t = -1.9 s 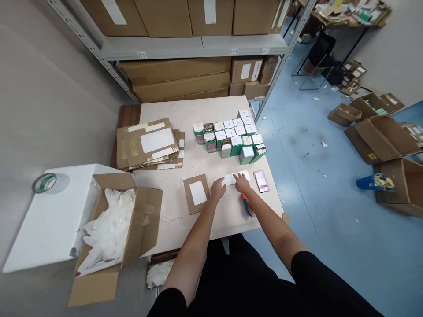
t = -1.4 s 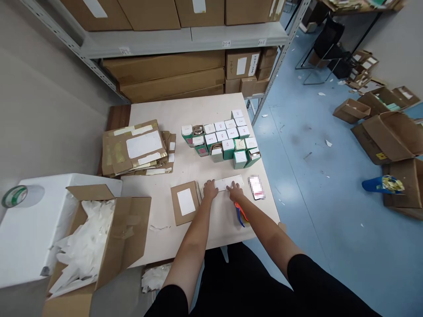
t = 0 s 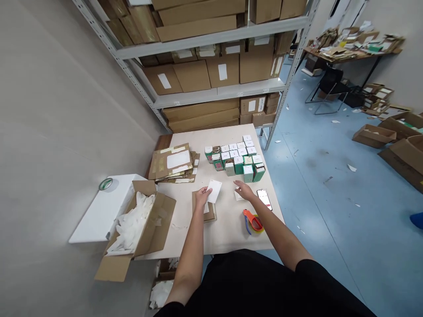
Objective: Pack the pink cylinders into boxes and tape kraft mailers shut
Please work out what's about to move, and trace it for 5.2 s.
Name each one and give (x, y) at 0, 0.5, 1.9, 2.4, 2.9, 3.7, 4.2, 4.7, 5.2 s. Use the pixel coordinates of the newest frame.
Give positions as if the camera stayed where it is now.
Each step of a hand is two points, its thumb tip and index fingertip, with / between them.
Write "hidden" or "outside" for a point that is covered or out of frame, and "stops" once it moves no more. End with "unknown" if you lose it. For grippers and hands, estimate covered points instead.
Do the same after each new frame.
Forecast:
white adhesive label: (214, 191) (216, 188) (224, 201) (215, 203) (195, 213) outside outside outside outside
white label backing paper: hidden hidden hidden hidden hidden (104, 288) (112, 308) hidden hidden
left hand: (212, 187)/(211, 188) (216, 192)/(215, 189) (228, 203)/(228, 197) (207, 206)/(219, 199) (194, 217)/(197, 213) outside outside outside outside
right hand: (235, 190)/(232, 183) (225, 196)/(226, 195) (228, 202)/(228, 203) (224, 203)/(224, 205) (202, 212)/(205, 214) (102, 291)/(114, 284) (115, 313)/(118, 310) (137, 293)/(135, 291) outside/(98, 310)

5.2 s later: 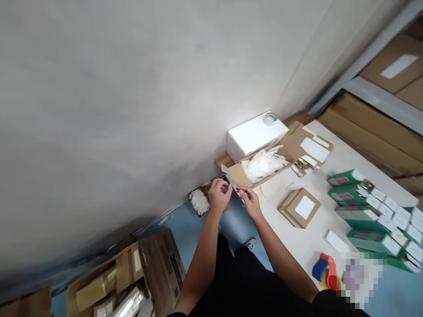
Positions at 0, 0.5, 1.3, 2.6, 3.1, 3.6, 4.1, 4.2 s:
white adhesive label: (230, 180) (333, 203) (321, 200) (302, 201) (293, 189) hidden hidden hidden
small kraft mailer box: (300, 208) (300, 208) (300, 208) (295, 201) (290, 194) (284, 190) (307, 192) (309, 192)
left hand: (229, 185)/(228, 187) (322, 221)/(321, 221) (311, 198)/(306, 196) (297, 202)/(299, 198) (292, 194)/(290, 190) unknown
right hand: (240, 190)/(237, 189) (336, 213)/(327, 219) (317, 204)/(314, 209) (302, 205)/(311, 212) (305, 203)/(304, 202) (291, 198)/(294, 194) (323, 208)/(327, 201) (331, 213)/(335, 204)

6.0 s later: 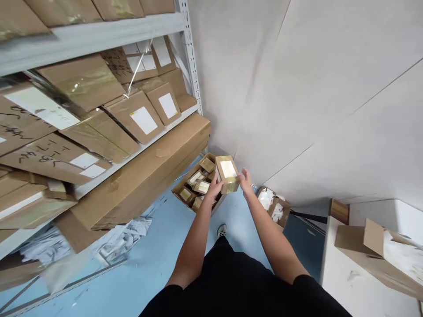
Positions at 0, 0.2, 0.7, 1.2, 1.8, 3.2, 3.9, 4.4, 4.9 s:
left hand: (225, 180)/(217, 172) (214, 171)/(208, 164) (260, 175)/(258, 167) (400, 276)/(399, 260) outside outside outside outside outside
right hand: (239, 174)/(242, 168) (243, 165)/(246, 158) (282, 190)/(286, 182) (410, 316)/outside outside outside outside outside outside

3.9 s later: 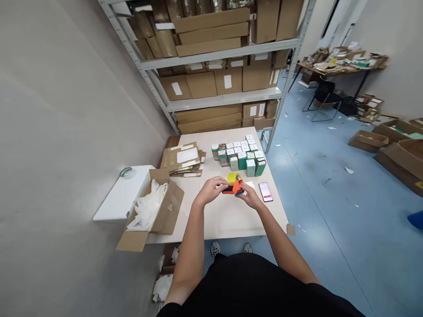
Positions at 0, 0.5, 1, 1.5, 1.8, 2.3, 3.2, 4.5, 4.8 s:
orange and blue tape dispenser: (233, 186) (206, 189) (193, 191) (168, 183) (137, 195) (123, 202) (120, 199) stops
left hand: (228, 185)/(231, 186) (196, 183)/(198, 186) (162, 178)/(167, 178) (93, 203)/(88, 195) (60, 232)/(56, 226) (34, 268)/(31, 264) (159, 182)/(160, 177) (249, 171)/(248, 164) (243, 170)/(243, 165)
right hand: (235, 194)/(234, 189) (212, 196)/(210, 187) (194, 195)/(194, 189) (166, 190)/(169, 183) (139, 203)/(138, 195) (123, 207)/(119, 203) (179, 187)/(178, 181) (250, 169)/(252, 163) (245, 168)/(247, 165)

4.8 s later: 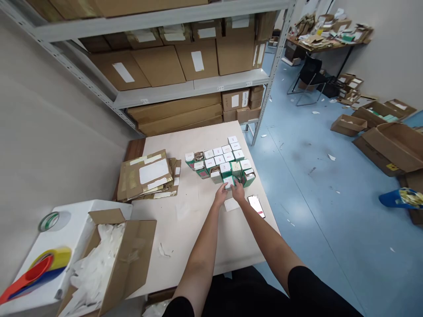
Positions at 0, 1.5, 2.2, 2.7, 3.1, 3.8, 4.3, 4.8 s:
green and white product box: (229, 183) (192, 238) (184, 240) (185, 242) (186, 242) (186, 243) (186, 242) (185, 246)
pink cylindrical tumbler: hidden hidden hidden hidden hidden (185, 243) (184, 241) (149, 265)
left hand: (229, 189)/(228, 182) (189, 244)/(189, 231) (188, 251)/(181, 229) (181, 231)/(179, 224) (186, 243)/(185, 233) (185, 256)/(184, 236) stops
right hand: (232, 185)/(233, 180) (194, 244)/(198, 236) (191, 252)/(189, 236) (190, 254)/(192, 239) (186, 249)/(190, 238) (193, 241)/(195, 234) (182, 248)/(188, 238) (150, 258)/(154, 243)

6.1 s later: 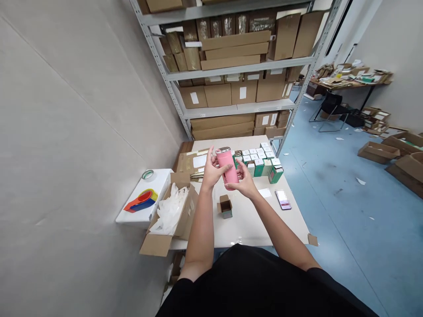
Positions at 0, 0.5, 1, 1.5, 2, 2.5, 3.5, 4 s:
pink cylindrical tumbler: (227, 167) (225, 166) (226, 165) (227, 166) (225, 166) (225, 172) (223, 197) (224, 202)
left hand: (231, 164)/(212, 145) (227, 161)/(206, 146) (228, 160)/(212, 144) (227, 159)/(213, 144) (225, 160)/(208, 145) (227, 167)/(216, 149) (226, 198)/(225, 188) (229, 204)/(224, 199)
right hand: (225, 184)/(237, 159) (225, 182)/(237, 158) (226, 180)/(236, 157) (225, 181)/(236, 158) (223, 183)/(238, 157) (224, 184)/(235, 160) (229, 208)/(230, 193) (230, 205)/(231, 211)

